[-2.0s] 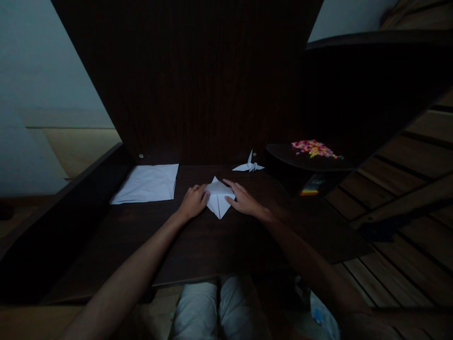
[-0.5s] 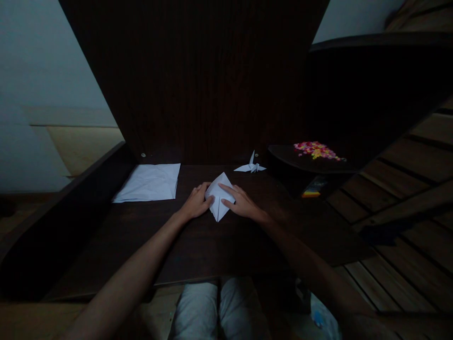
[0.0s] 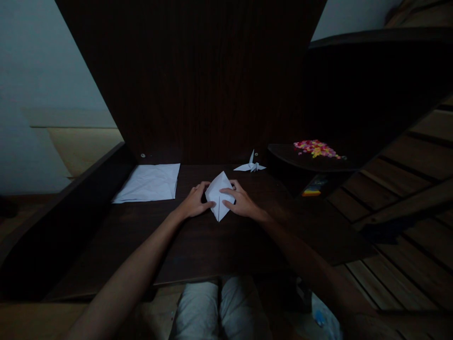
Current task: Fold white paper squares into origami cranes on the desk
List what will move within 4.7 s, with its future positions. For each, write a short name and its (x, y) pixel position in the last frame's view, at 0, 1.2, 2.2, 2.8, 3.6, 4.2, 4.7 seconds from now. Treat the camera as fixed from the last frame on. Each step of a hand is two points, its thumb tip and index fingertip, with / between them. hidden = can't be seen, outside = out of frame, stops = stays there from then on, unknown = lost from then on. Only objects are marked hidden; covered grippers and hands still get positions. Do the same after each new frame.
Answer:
left hand: (214, 203)/(212, 186) (215, 198)/(218, 190) (220, 206)/(219, 193) (221, 208)/(220, 195) (220, 208)/(218, 196) (218, 201)/(217, 190) (218, 201)/(213, 186)

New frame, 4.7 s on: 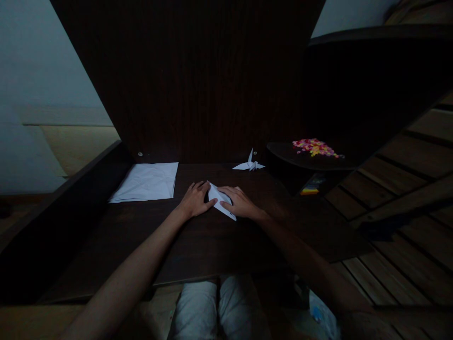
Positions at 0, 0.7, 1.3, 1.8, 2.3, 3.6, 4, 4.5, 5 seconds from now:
partly folded white origami paper: (220, 200) (220, 200) (219, 200) (219, 198) (217, 196) (220, 190) stops
left hand: (216, 200)/(211, 185) (217, 202)/(212, 186) (216, 200)/(213, 186) (213, 198)/(206, 182) (213, 197)/(206, 182) (213, 190)/(208, 180) (214, 191)/(206, 176) (217, 192)/(216, 187) (218, 191)/(216, 187)
right hand: (221, 203)/(215, 189) (219, 204)/(214, 194) (219, 205)/(214, 194) (224, 208)/(216, 194) (225, 213)/(218, 192) (226, 187)/(227, 181) (224, 188)/(225, 187) (225, 187)/(229, 185) (224, 189)/(229, 180)

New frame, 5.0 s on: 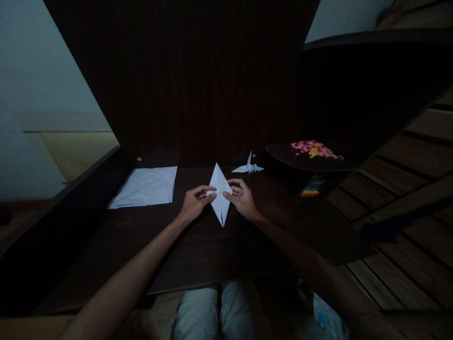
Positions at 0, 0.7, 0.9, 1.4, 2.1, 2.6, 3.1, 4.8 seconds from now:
partly folded white origami paper: (220, 194) (218, 196) (217, 196) (218, 196) (218, 196) (220, 197) (218, 196) (213, 206)
left hand: (217, 195)/(216, 191) (218, 196)/(215, 192) (217, 195)/(215, 190) (216, 193)/(214, 189) (217, 194)/(214, 189) (218, 197)/(216, 190) (215, 194)/(209, 183) unknown
right hand: (223, 193)/(228, 183) (221, 195)/(227, 185) (223, 193)/(227, 185) (224, 192)/(227, 184) (223, 194)/(224, 188) (223, 194)/(225, 190) (223, 192)/(228, 185) (222, 200)/(215, 192)

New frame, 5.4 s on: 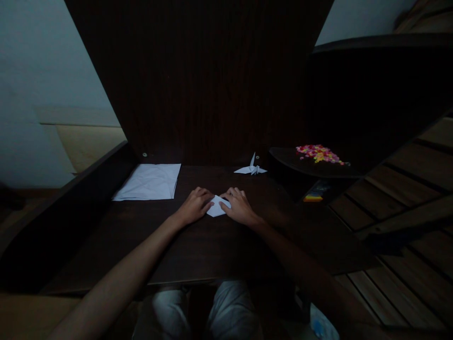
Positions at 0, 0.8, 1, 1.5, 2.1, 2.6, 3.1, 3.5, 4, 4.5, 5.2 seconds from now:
partly folded white origami paper: (216, 206) (218, 207) (216, 208) (216, 207) (216, 207) (218, 207) (219, 205) (214, 189) (219, 201) (220, 203) (220, 206)
left hand: (213, 204)/(216, 198) (213, 209)/(217, 208) (215, 217)/(217, 210) (214, 213)/(217, 213) (215, 216)/(219, 212) (217, 220)/(220, 213) (215, 213)/(221, 210) (208, 191)/(209, 189) (218, 201)/(219, 200) unknown
right hand: (220, 203)/(219, 198) (221, 206)/(217, 205) (222, 209)/(214, 210) (217, 215)/(214, 212) (218, 211)/(215, 210) (223, 218)/(216, 208) (222, 211)/(217, 206) (245, 181)/(243, 170) (221, 195)/(222, 196) stops

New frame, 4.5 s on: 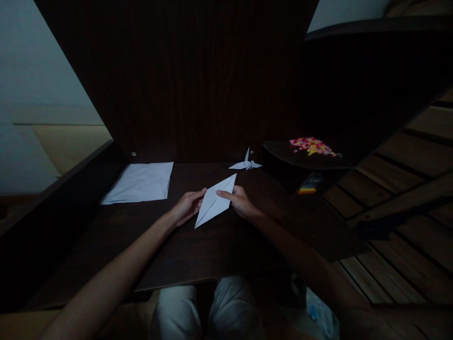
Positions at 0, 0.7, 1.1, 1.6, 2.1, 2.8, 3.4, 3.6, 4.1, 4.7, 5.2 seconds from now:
partly folded white origami paper: (215, 200) (216, 204) (216, 207) (208, 193) (208, 201) (216, 201) stops
right hand: (217, 193)/(217, 190) (216, 190)/(216, 192) (215, 191)/(215, 194) (216, 196)/(219, 192) (219, 206)/(207, 191) (221, 203)/(212, 199) (219, 209)/(211, 203) (218, 212)/(214, 206) (219, 207)/(215, 206) (220, 200)/(211, 197) (220, 200)/(212, 198)

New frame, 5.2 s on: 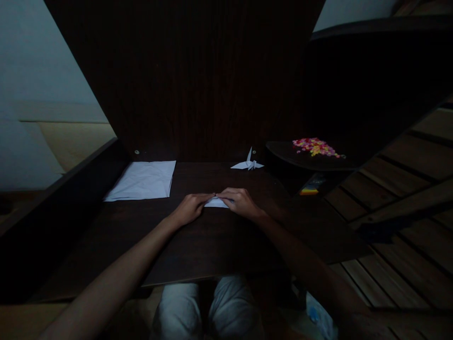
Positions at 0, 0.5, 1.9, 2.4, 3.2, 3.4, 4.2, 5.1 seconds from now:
left hand: (206, 202)/(218, 196) (209, 206)/(219, 201) (204, 206)/(215, 196) (207, 200)/(214, 195) (210, 199)/(209, 195) (211, 196)/(208, 193) (213, 192)/(207, 181) (210, 189)/(207, 182)
right hand: (222, 199)/(214, 197) (221, 204)/(217, 202) (218, 208)/(214, 202) (218, 201)/(215, 195) (215, 199)/(216, 194) (216, 196)/(217, 190) (217, 192)/(220, 185) (219, 190)/(221, 185)

